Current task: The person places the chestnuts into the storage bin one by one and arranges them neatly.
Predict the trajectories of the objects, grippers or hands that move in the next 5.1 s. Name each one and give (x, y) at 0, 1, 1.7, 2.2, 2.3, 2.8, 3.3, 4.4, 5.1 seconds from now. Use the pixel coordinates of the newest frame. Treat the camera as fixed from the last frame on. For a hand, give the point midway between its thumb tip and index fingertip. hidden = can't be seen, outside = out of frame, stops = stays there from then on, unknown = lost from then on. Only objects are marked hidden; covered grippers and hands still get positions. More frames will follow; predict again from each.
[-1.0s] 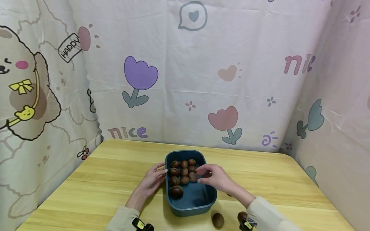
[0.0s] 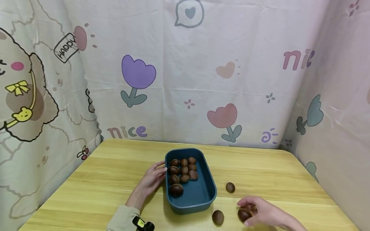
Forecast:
dark brown chestnut: (245, 215) (243, 215) (232, 191) (215, 174) (211, 172) (196, 177) (191, 183) (188, 186) (188, 187)
right hand: (239, 217) (239, 221) (226, 197) (208, 178) (205, 176) (190, 180) (184, 186) (185, 186) (203, 167)

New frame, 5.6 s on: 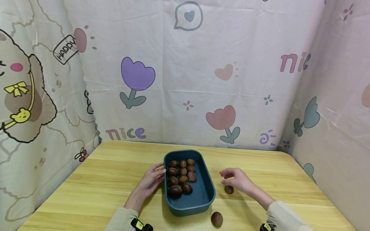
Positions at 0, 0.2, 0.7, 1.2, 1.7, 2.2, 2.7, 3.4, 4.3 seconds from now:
small brown chestnut: (229, 189) (229, 189) (230, 189) (229, 188) (228, 184) (224, 174) (216, 169) (199, 175) (195, 183)
right hand: (218, 181) (223, 185) (225, 190) (223, 193) (223, 187) (219, 177) (210, 171) (194, 179) (190, 188)

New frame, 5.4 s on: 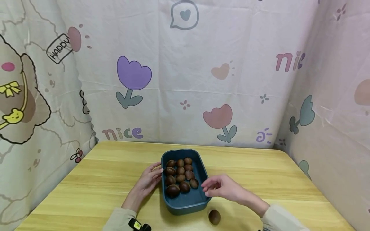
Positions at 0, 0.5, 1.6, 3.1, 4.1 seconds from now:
round brown chestnut: (214, 217) (215, 217) (218, 213) (206, 179) hidden
right hand: (201, 193) (213, 217) (212, 220) (200, 181) unknown

